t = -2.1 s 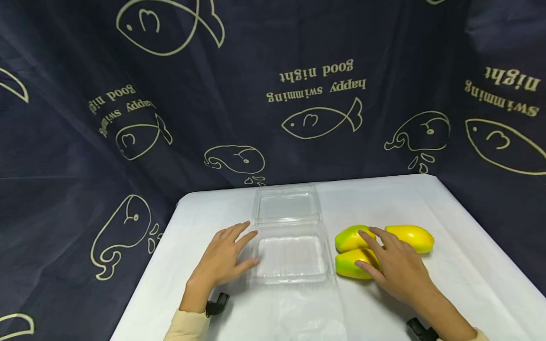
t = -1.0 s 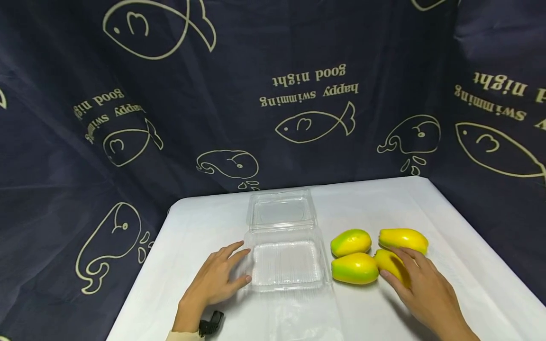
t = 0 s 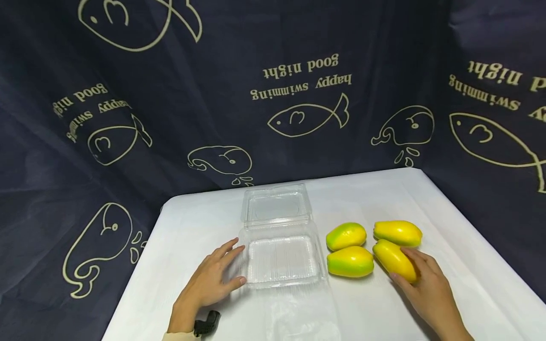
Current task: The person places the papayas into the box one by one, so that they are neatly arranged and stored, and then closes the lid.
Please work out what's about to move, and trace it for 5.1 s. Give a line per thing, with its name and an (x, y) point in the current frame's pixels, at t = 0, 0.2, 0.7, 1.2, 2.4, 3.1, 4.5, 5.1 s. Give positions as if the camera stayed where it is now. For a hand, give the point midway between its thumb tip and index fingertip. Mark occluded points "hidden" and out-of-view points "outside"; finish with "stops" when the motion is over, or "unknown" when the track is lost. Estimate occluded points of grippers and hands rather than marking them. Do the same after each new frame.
yellow papaya: (395, 260) (397, 260) (398, 263) (392, 253) (307, 229) (279, 231) (264, 265) (262, 267)
right hand: (399, 262) (400, 261) (401, 262) (397, 255) (310, 231) (281, 230) (264, 262) (263, 264)

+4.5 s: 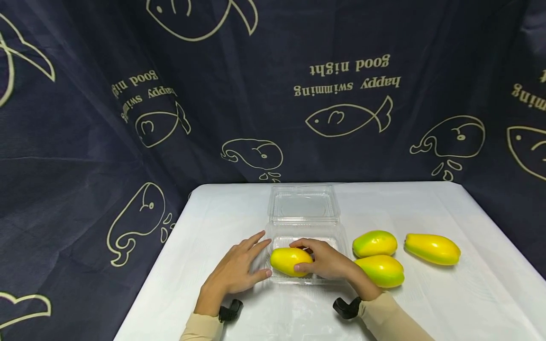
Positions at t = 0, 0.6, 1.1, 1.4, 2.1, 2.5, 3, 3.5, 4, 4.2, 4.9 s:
right hand: (292, 259) (291, 261) (291, 262) (291, 261) (292, 254) (296, 250) (305, 248) (321, 247) (337, 250) (342, 252) (360, 263)

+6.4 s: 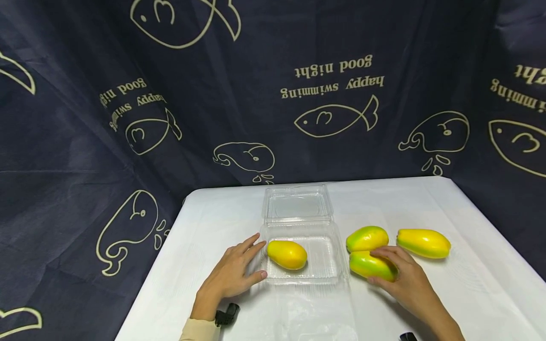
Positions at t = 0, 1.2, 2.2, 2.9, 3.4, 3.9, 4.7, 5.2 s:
yellow-green papaya: (373, 266) (372, 269) (370, 269) (357, 253) (341, 240) (320, 230) (298, 227) (289, 230)
right hand: (371, 270) (375, 272) (373, 268) (359, 253) (341, 240) (321, 230) (299, 226) (290, 230)

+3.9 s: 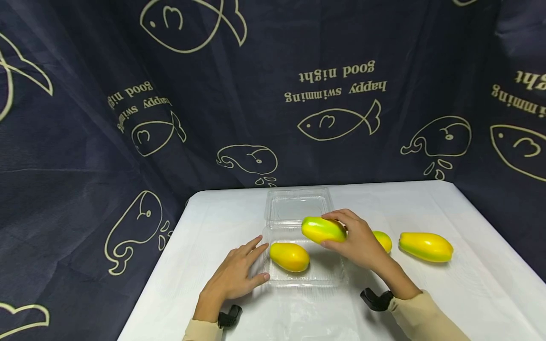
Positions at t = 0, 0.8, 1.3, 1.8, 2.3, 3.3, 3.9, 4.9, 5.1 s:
yellow-green papaya: (323, 230) (302, 227) (293, 231) (289, 236) (288, 238) (287, 241) stops
right hand: (323, 231) (302, 228) (293, 231) (289, 235) (288, 238) (288, 240) (290, 240) (292, 233) (296, 229)

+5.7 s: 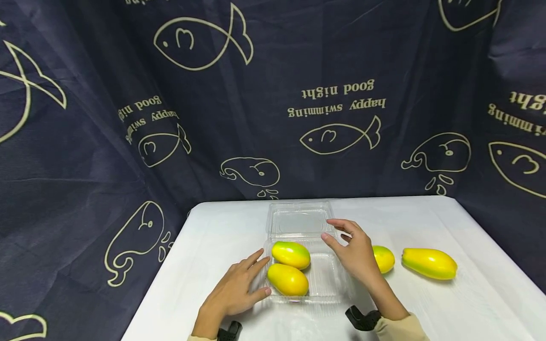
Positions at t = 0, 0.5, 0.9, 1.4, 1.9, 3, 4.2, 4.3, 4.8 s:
yellow-green papaya: (382, 259) (382, 259) (382, 259) (382, 259) (371, 259) (372, 258) (364, 245) (362, 244) (351, 242)
right hand: (326, 229) (350, 233) (362, 240) (368, 248) (368, 254) (373, 258) (366, 244) (363, 243) (351, 241)

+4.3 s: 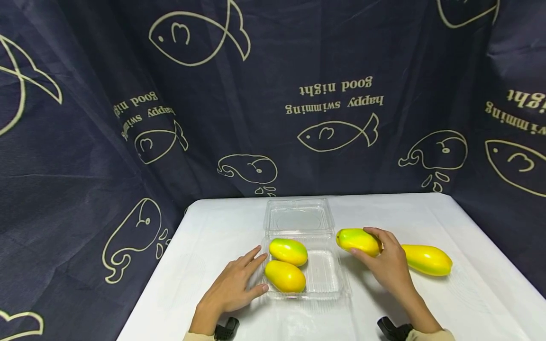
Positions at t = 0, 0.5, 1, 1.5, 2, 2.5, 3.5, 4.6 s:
yellow-green papaya: (358, 242) (348, 240) (331, 241) (317, 243) (309, 245) (314, 247) (318, 249) (318, 249)
right hand: (360, 241) (348, 239) (330, 239) (316, 242) (309, 243) (314, 245) (319, 250) (321, 247)

